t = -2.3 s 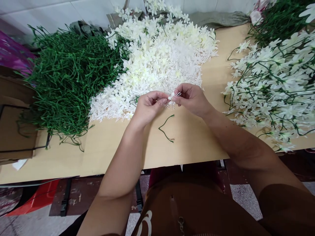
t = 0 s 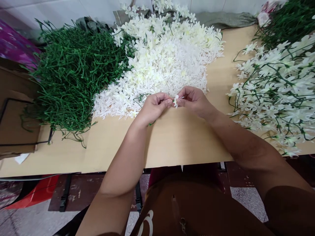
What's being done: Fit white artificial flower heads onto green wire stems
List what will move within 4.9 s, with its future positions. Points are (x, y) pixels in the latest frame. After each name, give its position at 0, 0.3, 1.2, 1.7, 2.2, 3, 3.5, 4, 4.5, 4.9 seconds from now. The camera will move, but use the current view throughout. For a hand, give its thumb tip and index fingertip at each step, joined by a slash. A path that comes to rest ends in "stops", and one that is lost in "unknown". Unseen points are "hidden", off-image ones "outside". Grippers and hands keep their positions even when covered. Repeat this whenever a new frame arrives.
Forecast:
forked green wire stem: (152, 123) (151, 122) (153, 126) (153, 125) (152, 124) (163, 127) (159, 127) (171, 128) stops
white artificial flower head: (176, 101) (177, 100) (177, 108) (175, 105) (176, 104) (178, 107) (173, 108) (190, 118) (191, 120) (191, 122)
left hand: (175, 101)/(172, 104) (175, 102)/(172, 105) (179, 109)/(173, 112) (174, 105)/(172, 109) (179, 105)/(173, 110) (184, 105)/(176, 115) (181, 106)/(173, 115) (163, 86)/(162, 99) (155, 82)/(156, 92) (139, 75)/(144, 87)
right hand: (174, 104)/(180, 100) (175, 103)/(180, 99) (175, 114)/(182, 107) (174, 110)/(180, 104) (175, 109)/(181, 103) (179, 112)/(183, 106) (174, 115)/(179, 106) (188, 117)/(189, 111) (169, 103)/(167, 104) (175, 81)/(176, 81)

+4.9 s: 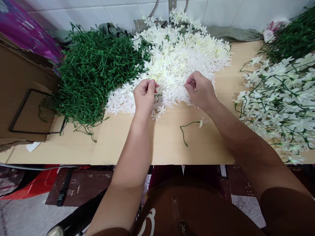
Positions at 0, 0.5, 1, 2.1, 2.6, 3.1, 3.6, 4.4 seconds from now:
left hand: (156, 77)/(158, 88) (158, 78)/(159, 89) (154, 76)/(156, 87) (183, 94)/(176, 102) (182, 95)/(175, 103) (179, 97)/(175, 103) (177, 98)/(174, 105) (179, 90)/(173, 93)
right hand: (187, 85)/(187, 85) (182, 67)/(185, 64) (164, 110)/(161, 110) (179, 90)/(181, 90) (179, 92)/(182, 94) (178, 94)/(181, 96) (176, 93)/(182, 93) (176, 91)/(182, 88)

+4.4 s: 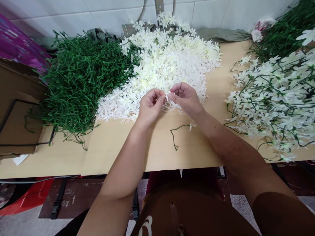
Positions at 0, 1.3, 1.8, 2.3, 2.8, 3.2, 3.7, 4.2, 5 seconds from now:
forked green wire stem: (171, 131) (177, 102) (163, 112) (157, 115) (157, 117) (158, 118) (157, 120) (160, 122) (161, 123)
white artificial flower head: (191, 126) hidden (174, 126) (150, 130) (152, 130) (154, 131) (153, 132) (157, 133) (162, 134)
white artificial flower head: (168, 97) (183, 109) (179, 104) (172, 97) (172, 99) (171, 99) (171, 103) (174, 102) (171, 105)
left hand: (169, 94)/(163, 97) (175, 106)/(176, 104) (169, 97)/(165, 104) (169, 93)/(165, 103) (170, 93)/(163, 106) (171, 96)/(163, 107) (172, 99)/(164, 110) (176, 99)/(167, 110) (175, 99)/(167, 110)
right hand: (164, 96)/(172, 92) (180, 112)/(183, 112) (175, 108)/(183, 105) (172, 97)/(176, 98) (172, 98)/(177, 99) (169, 100)/(176, 101) (170, 108)/(175, 103) (173, 109)/(177, 103) (167, 109)/(176, 104)

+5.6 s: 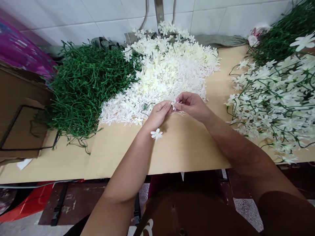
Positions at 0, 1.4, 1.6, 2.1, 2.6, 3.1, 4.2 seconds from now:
forked green wire stem: hidden hidden hidden hidden (157, 81) (169, 105) (169, 129)
left hand: (175, 101)/(168, 113) (176, 102)/(176, 112) (175, 103)/(173, 113) (171, 108)/(172, 114) (157, 90)/(171, 98) (163, 92)/(170, 102) (175, 125)/(174, 126)

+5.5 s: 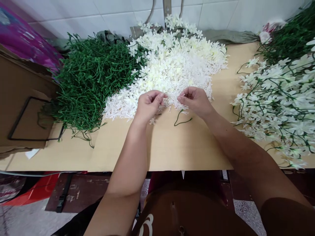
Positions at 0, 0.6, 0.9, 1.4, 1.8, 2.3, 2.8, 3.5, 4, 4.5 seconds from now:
forked green wire stem: (176, 124) (176, 124) (176, 124) (176, 124) (176, 124) (176, 124) (176, 124) (176, 124) (178, 119) (175, 114)
white artificial flower head: hidden (163, 93) (168, 93) (172, 88) (167, 95) (166, 96) (168, 95) (192, 92) (184, 109) (186, 102)
left hand: (167, 92)/(166, 99) (159, 96)/(162, 93) (169, 93)/(166, 92) (161, 94)/(159, 96) (164, 96)/(162, 97) (167, 94)/(163, 94) (169, 92)/(164, 94) (183, 109)/(180, 110) (175, 111)/(176, 111) (181, 107)/(178, 107)
right hand: (173, 98)/(181, 99) (164, 92)/(167, 93) (161, 93)/(171, 94) (166, 88)/(172, 91) (164, 93)/(171, 96) (161, 95)/(169, 97) (162, 91)/(171, 94) (187, 89)/(193, 92) (186, 111)/(188, 108) (186, 104)/(190, 103)

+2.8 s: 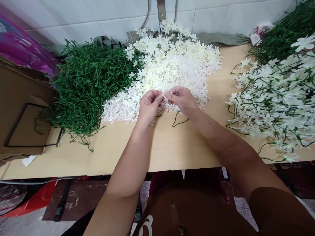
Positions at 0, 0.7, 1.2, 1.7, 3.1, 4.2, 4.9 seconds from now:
forked green wire stem: (174, 125) (174, 125) (176, 119) (173, 115) stops
white artificial flower head: (166, 96) (189, 93) (182, 110) (183, 103) (176, 109) (178, 106) (177, 105)
left hand: (166, 93)/(162, 96) (180, 110)/(178, 110) (173, 112)/(174, 112) (178, 107)/(175, 108) (173, 110)/(172, 111) (177, 108)/(174, 112) (179, 106)/(174, 112)
right hand: (160, 93)/(168, 95) (183, 90)/(190, 93) (183, 112)/(185, 108) (183, 105)/(187, 103) (175, 111)/(178, 113) (175, 110)/(180, 106) (175, 109)/(180, 104)

